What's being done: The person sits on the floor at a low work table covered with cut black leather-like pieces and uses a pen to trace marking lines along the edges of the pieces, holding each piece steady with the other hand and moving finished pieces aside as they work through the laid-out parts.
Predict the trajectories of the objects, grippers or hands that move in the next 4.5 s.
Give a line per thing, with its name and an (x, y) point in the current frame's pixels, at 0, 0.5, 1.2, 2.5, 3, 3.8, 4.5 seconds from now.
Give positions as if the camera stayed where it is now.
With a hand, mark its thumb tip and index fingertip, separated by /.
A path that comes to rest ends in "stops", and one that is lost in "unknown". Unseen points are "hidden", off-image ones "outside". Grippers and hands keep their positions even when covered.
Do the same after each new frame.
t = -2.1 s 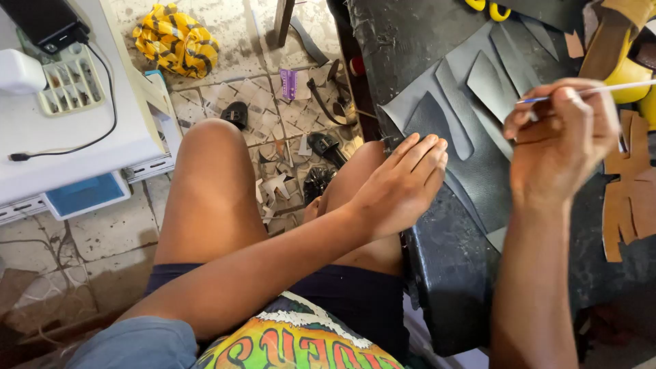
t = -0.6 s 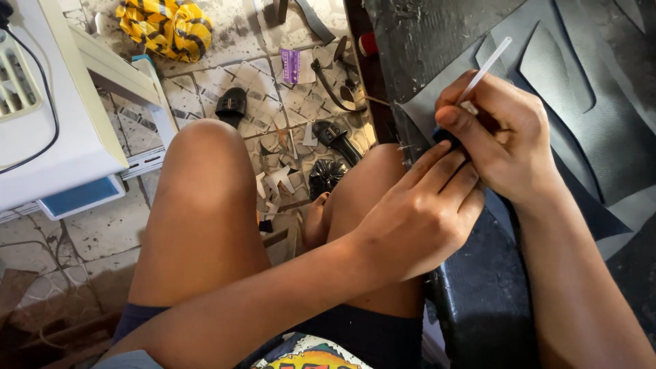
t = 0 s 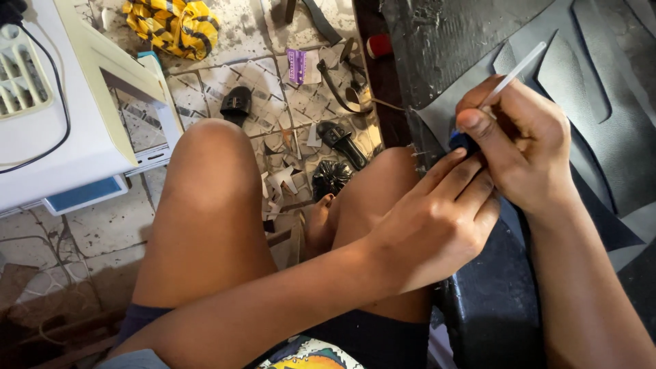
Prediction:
thin white pen refill with blue tip: (500, 88) (551, 76) (508, 92) (528, 76) (522, 72) (552, 60) (602, 65)
left hand: (479, 220)/(480, 196) (481, 217)/(485, 189) (483, 218)/(486, 192) (496, 206)/(503, 196) (499, 203)/(507, 191) (501, 201)/(511, 185) (499, 187)/(505, 161)
right hand: (456, 114)/(464, 125) (484, 103)/(484, 108) (466, 106)/(473, 115) (486, 96)/(484, 102) (483, 91)/(484, 99) (498, 89)/(494, 92) (555, 63)/(545, 73)

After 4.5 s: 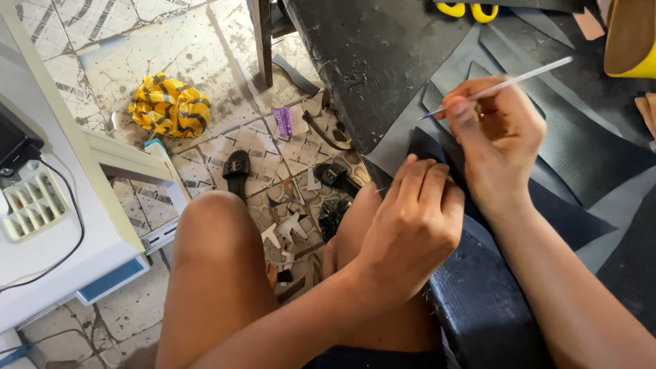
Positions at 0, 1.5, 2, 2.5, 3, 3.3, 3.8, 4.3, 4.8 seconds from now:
thin white pen refill with blue tip: (495, 88) (448, 91) (448, 89) (453, 87) (456, 85) (455, 86) (474, 86) (471, 89) (458, 106)
left hand: (446, 207)/(446, 183) (443, 191)/(443, 183) (443, 192)/(442, 187) (443, 193)/(443, 186) (444, 191)/(445, 180) (443, 189)/(445, 179) (433, 187)/(444, 169) (424, 165)/(426, 146) (422, 163)/(424, 147)
right hand: (454, 96)/(455, 101) (420, 116)/(419, 117) (415, 120)/(418, 120) (424, 110)/(424, 113) (425, 108)/(424, 113) (426, 106)/(428, 108) (442, 103)/(442, 103) (439, 102)/(440, 107) (433, 115)/(433, 115)

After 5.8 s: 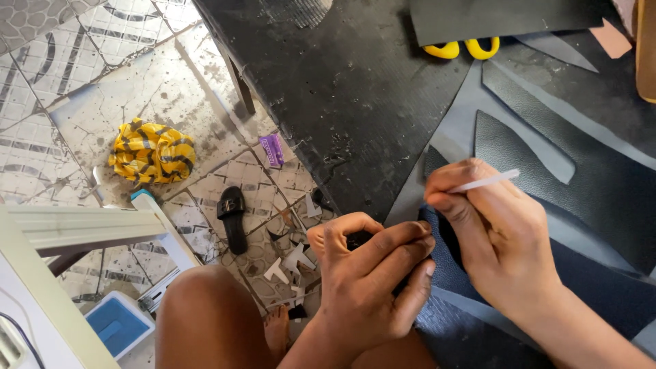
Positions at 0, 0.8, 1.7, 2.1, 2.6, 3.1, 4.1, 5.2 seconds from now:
thin white pen refill with blue tip: (469, 187) (499, 172) (490, 187) (480, 186) (482, 179) (609, 173) (636, 143) (502, 206)
left hand: (432, 262)/(429, 245) (431, 258)/(432, 244) (428, 255)/(432, 241) (425, 252)/(430, 241) (425, 254)/(427, 236) (430, 264)/(438, 241) (428, 267)/(446, 243) (433, 258)/(439, 245)
right hand: (437, 197)/(439, 197) (453, 186)/(454, 185) (450, 192)/(457, 193) (452, 194)/(458, 194) (456, 188)/(462, 189) (542, 175)/(531, 189) (608, 133)/(597, 137) (458, 212)/(461, 205)

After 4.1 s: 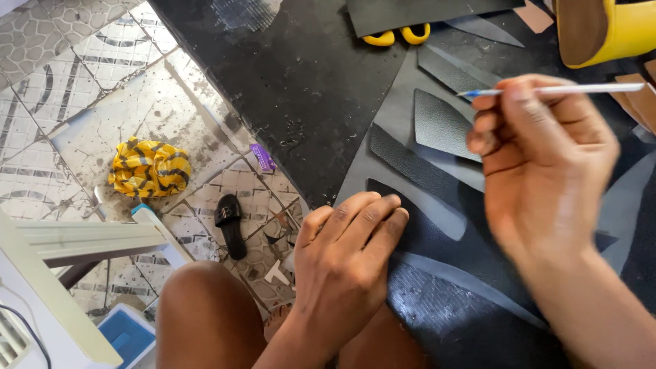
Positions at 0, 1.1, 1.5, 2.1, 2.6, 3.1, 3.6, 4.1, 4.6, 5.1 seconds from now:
thin white pen refill with blue tip: (551, 90) (451, 169) (455, 186) (454, 181) (455, 179) (454, 175) (444, 185) (441, 189) (447, 185) (446, 183)
left hand: (386, 234)/(400, 210) (392, 225)/(399, 214) (391, 222)/(397, 211) (391, 219)/(396, 210) (393, 223)/(399, 205) (398, 227)/(400, 199) (397, 218)/(398, 199) (398, 227)/(403, 201) (394, 227)/(417, 208) (385, 234)/(415, 208)
right hand: (526, 85)/(518, 90) (412, 181)/(413, 174) (418, 188)/(417, 181) (424, 187)/(425, 187) (424, 183)/(430, 186) (422, 188)/(426, 185) (420, 192)/(428, 189) (420, 202)/(426, 197) (425, 201)/(432, 194) (429, 209)/(433, 200)

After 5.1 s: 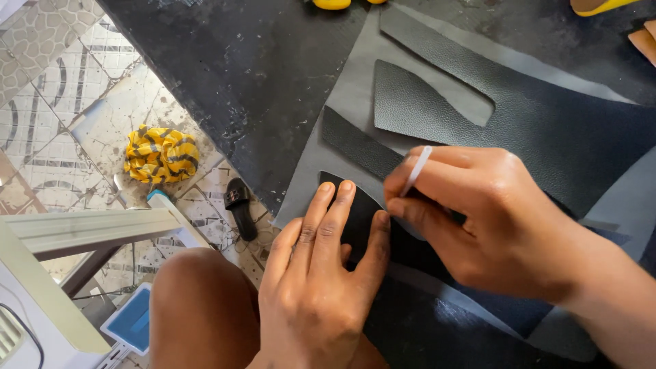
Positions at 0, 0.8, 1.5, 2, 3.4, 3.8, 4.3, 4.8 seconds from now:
thin white pen refill with blue tip: (413, 176) (413, 177) (415, 177) (478, 181) (492, 194) (475, 200) (463, 204) (441, 211)
left hand: (344, 240)/(378, 208) (344, 236)/(376, 206) (345, 241)/(378, 206) (346, 237)/(371, 199) (385, 263)/(399, 229) (385, 255)/(401, 227) (387, 255)/(399, 226) (382, 259)/(398, 227)
right hand: (393, 209)/(396, 198) (396, 212)/(398, 201) (406, 220)/(411, 211) (431, 225)/(425, 214) (436, 209)/(440, 206) (424, 217)/(432, 216) (413, 217)/(428, 218) (414, 220)/(421, 216)

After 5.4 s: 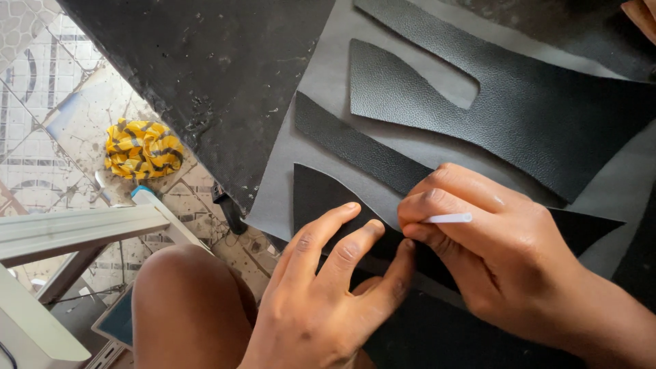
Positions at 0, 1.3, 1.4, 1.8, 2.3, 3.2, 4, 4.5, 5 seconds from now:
thin white pen refill with blue tip: (437, 219) (448, 201) (449, 203) (456, 202) (451, 194) (463, 185) (464, 181) (457, 181) (449, 176)
left hand: (385, 283)/(407, 247) (393, 284)/(411, 247) (394, 285)/(408, 248) (392, 284)/(412, 246) (392, 280)/(410, 246) (386, 276)/(408, 245) (382, 284)/(406, 245) (365, 252)/(387, 230) (358, 225)/(367, 170)
right hand: (408, 231)/(411, 220) (417, 211)/(427, 210) (418, 215)/(423, 211) (422, 201)/(424, 199) (416, 206)/(427, 208) (415, 185)/(415, 188) (415, 187)/(424, 191) (408, 181)/(406, 178) (406, 181)/(405, 184)

